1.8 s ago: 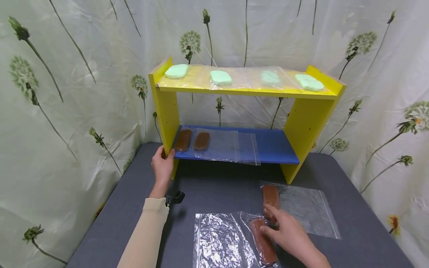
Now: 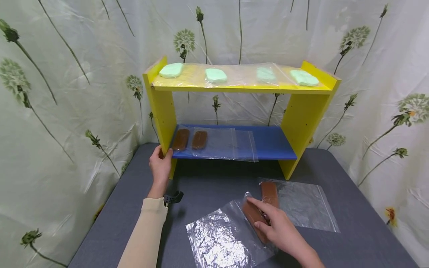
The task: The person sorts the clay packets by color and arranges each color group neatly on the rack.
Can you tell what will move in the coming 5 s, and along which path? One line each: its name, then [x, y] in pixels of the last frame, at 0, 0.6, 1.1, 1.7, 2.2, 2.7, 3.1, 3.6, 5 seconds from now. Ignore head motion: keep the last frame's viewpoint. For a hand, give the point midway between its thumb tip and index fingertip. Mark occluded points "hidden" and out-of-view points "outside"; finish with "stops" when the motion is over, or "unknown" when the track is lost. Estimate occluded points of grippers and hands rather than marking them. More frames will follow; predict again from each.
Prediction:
brown clay in clear zip bag: [253, 218] [252, 194] [254, 173] [260, 153] [266, 140] [270, 132] [269, 133] [268, 136] [274, 138]
right hand: [250, 214] [251, 194] [254, 175] [260, 154] [266, 138] [269, 129] [269, 130] [268, 138] [268, 161]

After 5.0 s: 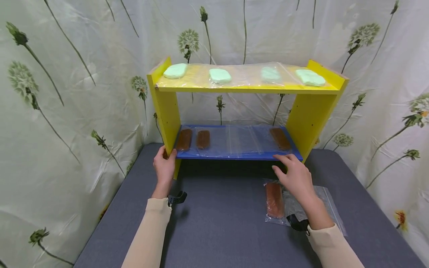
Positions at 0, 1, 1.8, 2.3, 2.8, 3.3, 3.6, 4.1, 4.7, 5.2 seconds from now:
brown clay in clear zip bag: [276, 200] [272, 197] [270, 197] [270, 195] [268, 192] [262, 200] [253, 203] [248, 191] [243, 169] [240, 143]
right hand: [272, 162] [264, 193] [266, 194] [264, 192] [263, 187] [257, 191] [248, 193] [244, 183] [242, 166] [242, 139]

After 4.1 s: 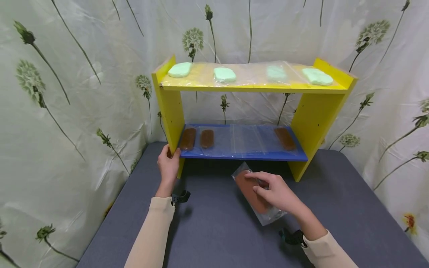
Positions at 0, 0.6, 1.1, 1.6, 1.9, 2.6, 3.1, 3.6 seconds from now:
brown clay in clear zip bag: [252, 191] [247, 169] [244, 143] [244, 131] [242, 131] [239, 138] stops
right hand: [248, 183] [247, 166] [247, 139] [246, 125] [244, 125] [239, 132] [239, 137] [241, 136]

